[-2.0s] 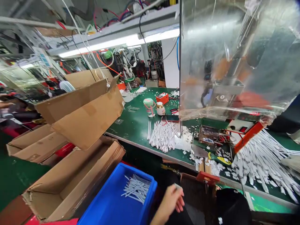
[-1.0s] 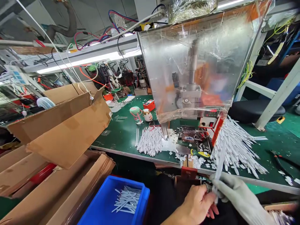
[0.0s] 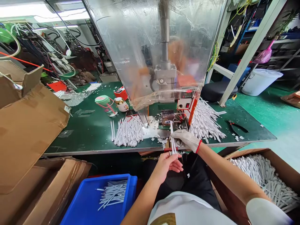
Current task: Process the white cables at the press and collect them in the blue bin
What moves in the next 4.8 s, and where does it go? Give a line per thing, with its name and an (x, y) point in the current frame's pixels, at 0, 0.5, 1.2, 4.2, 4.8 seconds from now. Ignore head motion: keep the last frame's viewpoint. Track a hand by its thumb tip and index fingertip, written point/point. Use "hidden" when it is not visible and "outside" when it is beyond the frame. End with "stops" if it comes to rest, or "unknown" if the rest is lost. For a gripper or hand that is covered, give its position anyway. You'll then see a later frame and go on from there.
pair of white cables: hidden hidden hidden (220, 114) (189, 141)
left hand: (179, 155)/(182, 159) (178, 150)/(182, 158) (178, 148)/(183, 156) (163, 163)/(163, 166) (186, 161)/(186, 169)
right hand: (170, 135)/(174, 139) (171, 132)/(175, 136) (170, 130)/(172, 133) (212, 124)/(216, 126) (184, 151)/(183, 152)

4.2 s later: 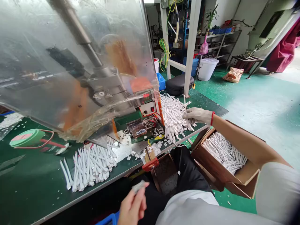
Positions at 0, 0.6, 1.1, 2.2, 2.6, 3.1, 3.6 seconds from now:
pair of white cables: (185, 108) (166, 145) (160, 150) (146, 150) stops
left hand: (144, 186)/(147, 185) (168, 169)/(171, 176) (167, 172)/(170, 176) (154, 164)/(161, 170) (153, 160)/(162, 164) (151, 161)/(163, 167) (150, 162)/(163, 166)
right hand: (182, 119)/(186, 119) (163, 159)/(164, 159) (158, 159)/(161, 161) (143, 146)/(145, 149) (140, 137)/(140, 142) (139, 136)/(140, 140) (140, 136)/(140, 139)

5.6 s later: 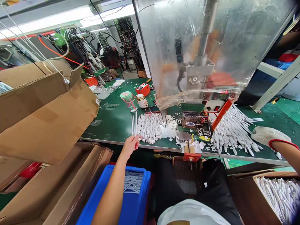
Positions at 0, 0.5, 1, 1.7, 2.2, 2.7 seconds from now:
pair of white cables: (135, 125) (185, 170) (192, 188) (193, 192) (197, 178) (197, 169)
left hand: (140, 135)/(142, 138) (179, 192)/(182, 197) (184, 210)/outside (189, 212)/(186, 224) (204, 182)/(205, 190) (202, 174)/(200, 169)

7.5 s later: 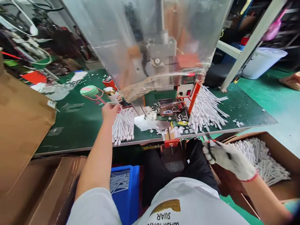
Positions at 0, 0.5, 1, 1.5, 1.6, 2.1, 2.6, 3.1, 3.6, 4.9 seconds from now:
pair of white cables: (114, 114) (141, 168) (155, 172) (155, 172) (155, 171) hidden hidden hidden hidden hidden
pair of white cables: hidden hidden hidden hidden hidden hidden hidden (201, 132) (186, 136) (172, 128)
black-handled cutting pliers: (213, 145) (191, 147) (176, 150) (174, 150) (175, 150) (243, 111) (245, 116) stops
left hand: (118, 103)/(117, 102) (150, 149)/(150, 147) (163, 156)/(164, 156) stops
right hand: (213, 143)/(199, 146) (190, 154)/(186, 142) (178, 155)/(175, 140) (177, 156)/(176, 145) (178, 155)/(177, 146) (235, 114)/(245, 112) (219, 113)/(223, 111) (197, 139)/(197, 142) (183, 145)/(182, 147) (170, 126)/(172, 128)

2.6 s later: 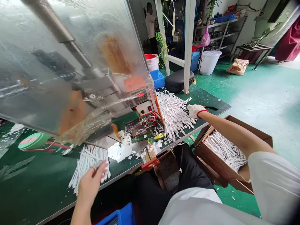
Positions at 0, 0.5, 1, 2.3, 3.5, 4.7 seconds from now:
pair of white cables: hidden (172, 142) (161, 152) (146, 148) (146, 149) (73, 172)
left hand: (108, 170)/(107, 169) (173, 171)/(176, 173) (166, 176)/(168, 182) (155, 162)/(163, 166) (153, 160)/(163, 164) (89, 180)/(91, 186)
right hand: (188, 114)/(191, 111) (170, 152)/(173, 153) (159, 164)/(161, 164) (144, 147)/(148, 148) (141, 136)/(141, 141) (157, 141)/(156, 138)

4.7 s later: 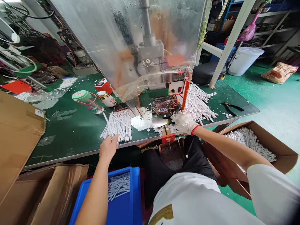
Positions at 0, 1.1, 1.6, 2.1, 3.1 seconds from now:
yellow-handled tool: hidden (177, 109) (172, 103) (167, 98) (172, 121)
left hand: (118, 134)/(118, 140) (147, 141)/(147, 133) (147, 142)/(147, 134) (147, 141)/(147, 134) (155, 135)/(159, 131)
right hand: (175, 122)/(174, 120) (179, 109)/(182, 106) unknown

